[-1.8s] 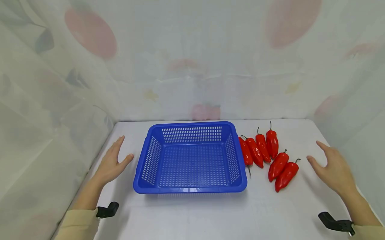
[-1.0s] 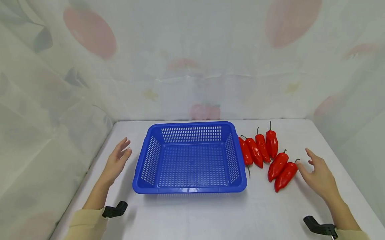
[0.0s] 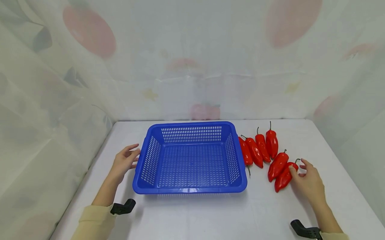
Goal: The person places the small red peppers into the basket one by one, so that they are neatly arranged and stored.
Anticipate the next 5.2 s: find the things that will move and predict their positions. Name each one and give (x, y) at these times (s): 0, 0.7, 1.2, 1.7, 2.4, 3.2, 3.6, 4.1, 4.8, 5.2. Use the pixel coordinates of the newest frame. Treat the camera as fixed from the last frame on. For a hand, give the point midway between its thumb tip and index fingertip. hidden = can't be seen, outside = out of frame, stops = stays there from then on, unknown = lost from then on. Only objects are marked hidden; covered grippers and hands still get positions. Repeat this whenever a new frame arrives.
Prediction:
small red pepper: (286, 176) (286, 176) (285, 176) (288, 176) (291, 176) (287, 165) (282, 158) (276, 150) (255, 138) (243, 136)
right hand: (294, 166) (292, 168) (288, 168) (290, 167) (294, 166) (289, 153) (282, 147) (275, 138) (255, 125) (241, 123)

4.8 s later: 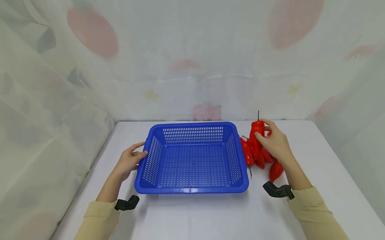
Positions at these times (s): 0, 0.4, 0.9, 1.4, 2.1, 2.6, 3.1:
small red pepper: (256, 139) (244, 137) (229, 138) (217, 138) (202, 142) (193, 145) (185, 148)
right hand: (257, 126) (242, 124) (227, 125) (214, 126) (198, 131) (189, 133) (180, 136)

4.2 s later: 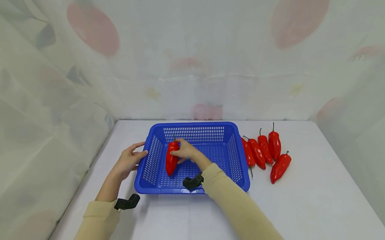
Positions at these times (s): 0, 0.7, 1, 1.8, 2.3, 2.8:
small red pepper: (172, 158) (165, 167) (165, 168) (162, 170) stops
right hand: (168, 147) (161, 156) (161, 158) (160, 161) (162, 159) (163, 152)

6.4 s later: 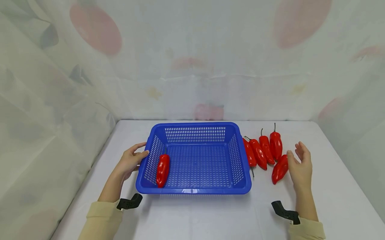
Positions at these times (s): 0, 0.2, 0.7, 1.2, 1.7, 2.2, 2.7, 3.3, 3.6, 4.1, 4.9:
small red pepper: (281, 168) (281, 168) (281, 168) (282, 168) (282, 169) (283, 168) (285, 167) (283, 158) (279, 155) (274, 149) (261, 137)
right hand: (292, 148) (292, 150) (289, 157) (286, 160) (283, 161) (286, 161) (287, 158) (284, 149) (280, 146) (274, 139) (261, 127)

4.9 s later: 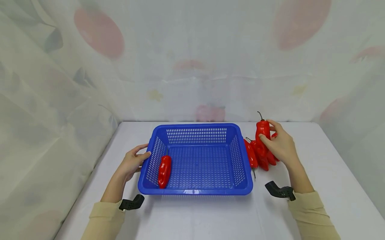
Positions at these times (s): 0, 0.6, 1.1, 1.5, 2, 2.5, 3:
small red pepper: (262, 139) (248, 137) (235, 136) (224, 138) (212, 140) (200, 143) hidden
right hand: (262, 128) (245, 125) (231, 125) (220, 127) (207, 128) (195, 132) unknown

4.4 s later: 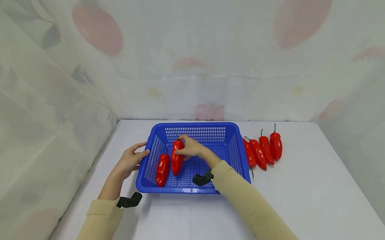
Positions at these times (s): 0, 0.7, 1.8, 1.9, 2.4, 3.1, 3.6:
small red pepper: (177, 157) (177, 162) (174, 168) stops
right hand: (172, 147) (171, 152) (170, 158) (169, 159) (169, 159) (173, 154) unknown

